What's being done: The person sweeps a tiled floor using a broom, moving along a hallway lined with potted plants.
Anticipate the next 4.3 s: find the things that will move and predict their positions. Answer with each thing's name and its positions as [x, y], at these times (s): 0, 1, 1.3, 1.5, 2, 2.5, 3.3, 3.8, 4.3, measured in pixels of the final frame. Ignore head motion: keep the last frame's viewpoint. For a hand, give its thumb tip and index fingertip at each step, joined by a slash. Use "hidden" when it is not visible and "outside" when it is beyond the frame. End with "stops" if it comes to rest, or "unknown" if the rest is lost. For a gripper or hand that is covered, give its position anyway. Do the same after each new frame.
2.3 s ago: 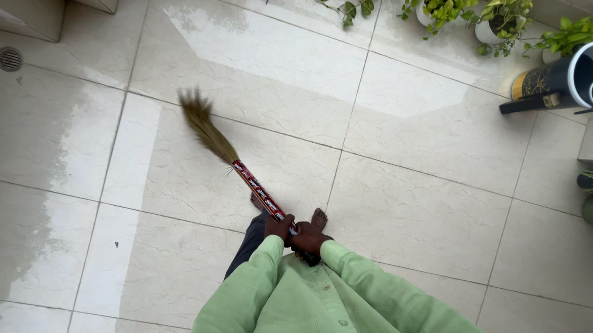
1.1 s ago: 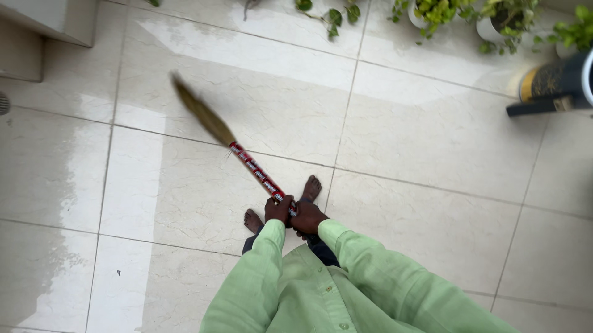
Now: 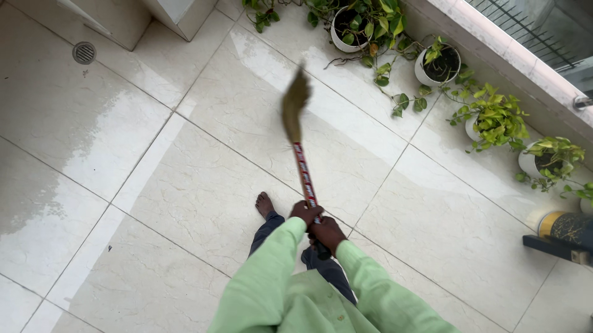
grass broom with red handle: [299, 155] [363, 135] [311, 96] [320, 81] [334, 84] [287, 56] [239, 60] [243, 69] [226, 62]
left hand: [321, 208]/[314, 209] [358, 198]/[348, 192] [336, 163]/[329, 164] [355, 159]/[344, 157] [361, 139]/[351, 143] [333, 126]/[324, 127] [307, 96]/[303, 104] [299, 84]/[299, 93] [311, 77]/[303, 86]
right hand: [307, 226]/[309, 229] [340, 199]/[339, 201] [333, 172]/[335, 173] [357, 168]/[357, 163] [353, 145]/[354, 152] [323, 137]/[326, 139] [307, 103]/[314, 103] [306, 91]/[312, 92] [322, 87]/[322, 87]

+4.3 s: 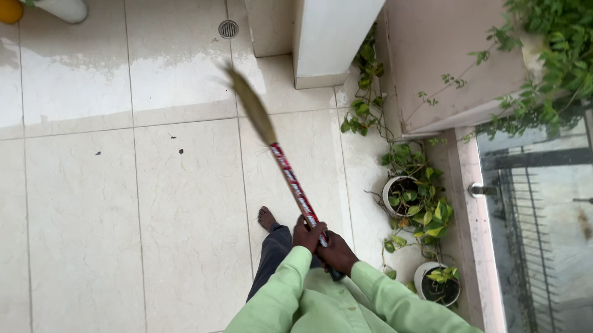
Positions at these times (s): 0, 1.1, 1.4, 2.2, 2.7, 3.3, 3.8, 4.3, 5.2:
grass broom with red handle: [280, 156] [196, 141] [154, 131] [150, 233] [174, 268] [275, 264] [292, 287] [305, 308] [269, 258]
left hand: [322, 223]/[314, 218] [268, 177]/[262, 177] [245, 148]/[237, 151] [222, 178]/[226, 187] [220, 199]/[227, 204] [284, 195]/[291, 195] [302, 219]/[308, 218] [325, 246]/[334, 246] [320, 201]/[321, 211]
right hand: [315, 247]/[317, 244] [257, 206]/[265, 201] [250, 177]/[255, 172] [239, 194]/[237, 189] unknown

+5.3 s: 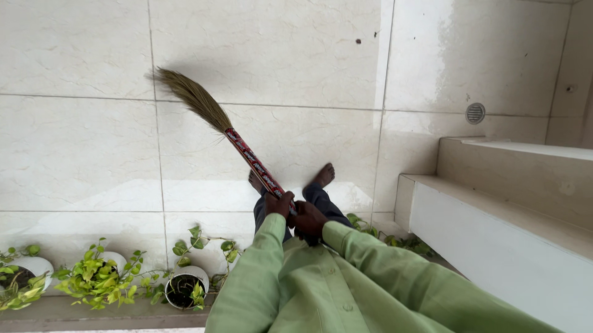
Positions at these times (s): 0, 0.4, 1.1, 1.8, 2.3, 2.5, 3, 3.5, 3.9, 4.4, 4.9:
grass broom with red handle: [237, 141] [327, 135] [218, 93] [276, 73] [145, 48] [187, 33] outside outside outside outside outside
left hand: [292, 194]/[280, 194] [350, 200]/[334, 195] [281, 149]/[276, 155] [293, 155]/[279, 151] [219, 105]/[212, 114] [245, 103]/[232, 108] [272, 70]/[261, 65] [215, 30]/[210, 42] [244, 5]/[234, 11] outside outside
right hand: [287, 222]/[289, 217] [336, 219]/[335, 220] [276, 176]/[278, 173] [259, 171]/[262, 168] [205, 123]/[211, 127] [223, 112]/[227, 118] [243, 75]/[248, 79] [195, 25]/[203, 36] [215, 11]/[220, 19] outside outside

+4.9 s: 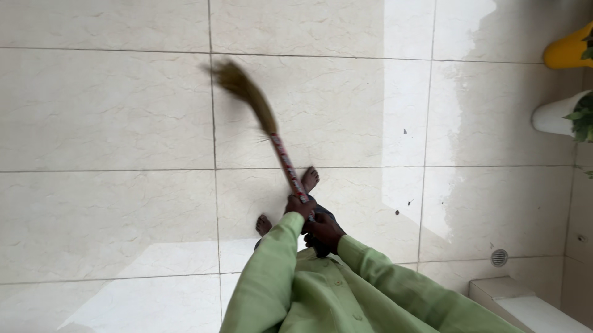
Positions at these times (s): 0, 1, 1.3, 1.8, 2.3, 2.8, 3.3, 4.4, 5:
grass broom with red handle: [278, 145] [258, 106] [337, 97] [240, 34] [267, 46] outside outside outside outside
left hand: [314, 204]/[299, 202] [310, 161]/[298, 163] [343, 166]/[326, 160] [288, 110]/[273, 112] [299, 119]/[282, 119] [307, 52]/[293, 55] [327, 41]/[309, 48] outside outside
right hand: [303, 225]/[302, 227] [300, 185]/[302, 189] [326, 179]/[325, 180] [273, 126]/[274, 127] [275, 118]/[275, 124] [288, 54]/[289, 55] [312, 27]/[312, 38] outside outside

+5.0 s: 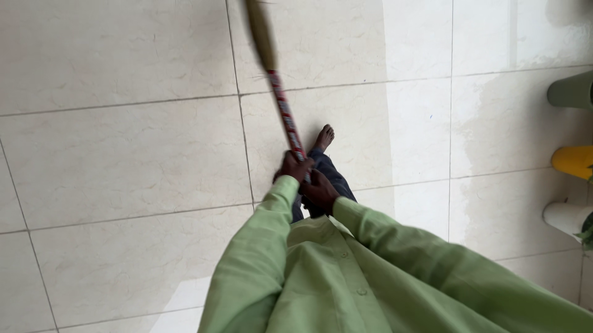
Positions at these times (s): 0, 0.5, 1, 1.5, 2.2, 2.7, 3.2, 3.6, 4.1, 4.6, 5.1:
grass broom with red handle: [275, 82] [297, 68] [341, 42] [228, 24] outside outside outside outside outside outside outside
left hand: [312, 160]/[298, 156] [333, 131]/[316, 132] [352, 123]/[338, 118] [291, 76]/[281, 86] [308, 38]/[296, 41] [260, 22]/[251, 36] outside/[306, 4] outside outside outside outside
right hand: [298, 184]/[298, 179] [321, 143]/[321, 148] [339, 135]/[339, 136] [290, 86]/[292, 89] [285, 48]/[287, 52] [248, 19]/[253, 28] outside outside outside outside outside

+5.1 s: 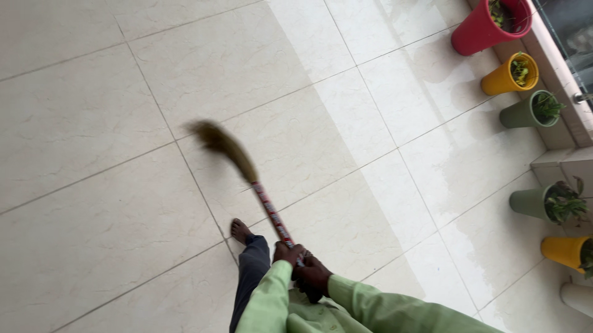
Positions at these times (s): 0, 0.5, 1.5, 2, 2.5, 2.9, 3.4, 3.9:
grass broom with red handle: [260, 192] [233, 146] [253, 76] [147, 82] [224, 57] [102, 21] [137, 26] outside
left hand: [301, 244]/[287, 244] [265, 220]/[255, 217] [274, 148]/[265, 151] [215, 119]/[216, 127] [244, 112]/[240, 117] [179, 84]/[174, 92] [199, 77]/[189, 89] [205, 17]/[200, 27]
right hand: [291, 272]/[295, 268] [247, 245]/[251, 236] [255, 149]/[262, 145] [211, 128]/[218, 130] [218, 122]/[222, 128] [161, 93]/[165, 88] [169, 66]/[176, 70] [178, 11]/[187, 21]

